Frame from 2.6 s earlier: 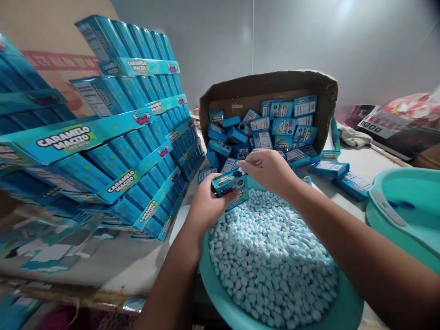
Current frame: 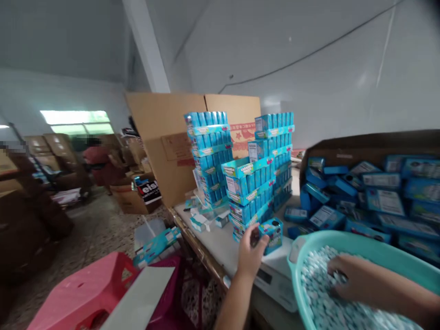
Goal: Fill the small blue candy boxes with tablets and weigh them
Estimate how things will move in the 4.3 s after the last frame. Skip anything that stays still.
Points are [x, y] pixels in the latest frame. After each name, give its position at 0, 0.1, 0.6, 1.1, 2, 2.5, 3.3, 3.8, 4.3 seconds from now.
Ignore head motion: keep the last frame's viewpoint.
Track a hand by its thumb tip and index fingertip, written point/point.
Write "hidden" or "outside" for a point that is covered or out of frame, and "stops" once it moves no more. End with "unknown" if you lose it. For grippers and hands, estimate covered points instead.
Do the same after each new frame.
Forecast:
small blue candy box: [271, 236] [272, 234] [272, 234] [272, 234] [278, 235] [279, 236] [279, 236] [276, 237] [346, 236]
left hand: [267, 234]/[260, 225] [261, 231]/[258, 225] [241, 228]/[247, 237] [235, 229]/[242, 239] [279, 242]/[272, 226] [242, 235]/[245, 223] [246, 230]/[250, 230] [277, 243]/[266, 226] [344, 242]/[326, 220]
right hand: [340, 292]/[330, 288] [337, 284]/[337, 285] [330, 263]/[334, 267] [335, 261]/[340, 267] [345, 312]/[326, 278] [351, 299]/[338, 292] [324, 247]/[326, 246] unknown

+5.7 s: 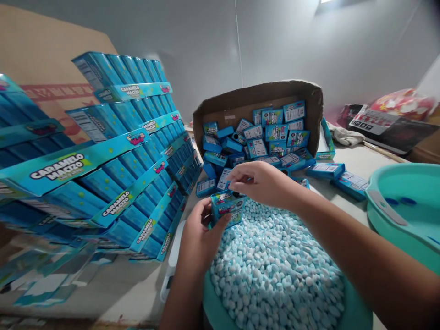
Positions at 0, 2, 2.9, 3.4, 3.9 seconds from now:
small blue candy box: [228, 207] [229, 214] [228, 213] [232, 220] [236, 222]
left hand: [230, 211]/[218, 200] [235, 224]/[226, 208] [235, 219]/[226, 205] [171, 271]/[167, 257] [202, 306]/[202, 275]
right hand: [232, 186]/[228, 184] [244, 207]/[249, 198] [241, 198]/[234, 196] [250, 203]/[236, 202] [250, 215]/[239, 206]

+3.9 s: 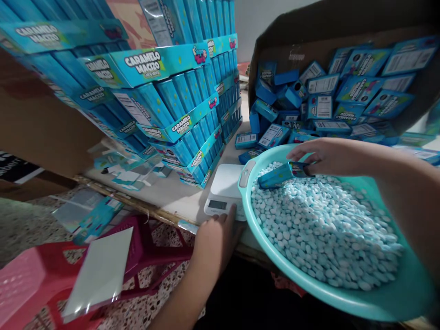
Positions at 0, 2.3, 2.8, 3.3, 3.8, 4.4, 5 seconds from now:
small blue candy box: [280, 175] [289, 165] [220, 140] [223, 153] [227, 164] stops
left hand: [234, 226]/[234, 207] [300, 183]/[282, 139] [225, 143]/[207, 121] [227, 156]/[213, 138] [231, 166]/[220, 140] [225, 160]/[220, 141] [220, 155]/[220, 141]

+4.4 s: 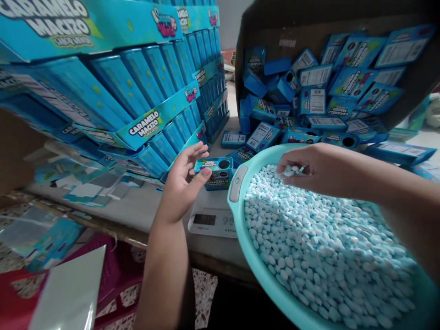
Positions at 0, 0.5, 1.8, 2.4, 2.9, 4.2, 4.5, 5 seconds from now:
small blue candy box: [216, 173] [216, 173] [215, 165] [285, 124] [272, 150] [217, 173] stops
left hand: [210, 169]/[203, 144] [204, 163]/[203, 144] [222, 175]/[207, 149] [277, 162]/[317, 156] [260, 163]/[272, 132] [198, 168]/[200, 153] stops
right hand: [286, 179]/[281, 177] [284, 175]/[278, 170] [271, 152]/[269, 167] [298, 131]/[289, 138] [287, 136]/[292, 164] [288, 201]/[280, 200] [293, 200]/[289, 201] [292, 200]/[287, 201]

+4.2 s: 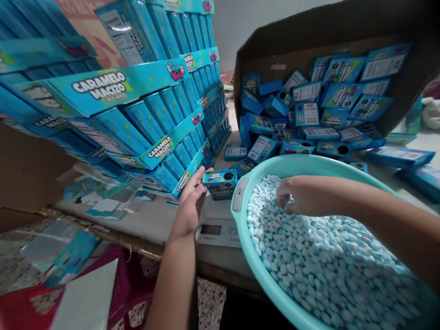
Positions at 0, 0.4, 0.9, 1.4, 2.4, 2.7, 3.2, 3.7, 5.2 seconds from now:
small blue candy box: [221, 183] [221, 183] [221, 183] [221, 183] [221, 183] [221, 183] [221, 183] [222, 181] outside
left hand: [203, 182]/[205, 168] [200, 181]/[205, 167] [202, 182]/[205, 169] [204, 182]/[207, 170] [196, 180]/[205, 168] [183, 176]/[206, 167] [186, 178]/[207, 167] [236, 185]/[224, 171] outside
right hand: [289, 210]/[282, 209] [294, 209]/[290, 209] [292, 208]/[287, 209] [288, 207]/[285, 208] [286, 204]/[283, 204] [285, 205]/[281, 205] [282, 215]/[279, 209] [285, 220]/[277, 211] [286, 217]/[277, 212]

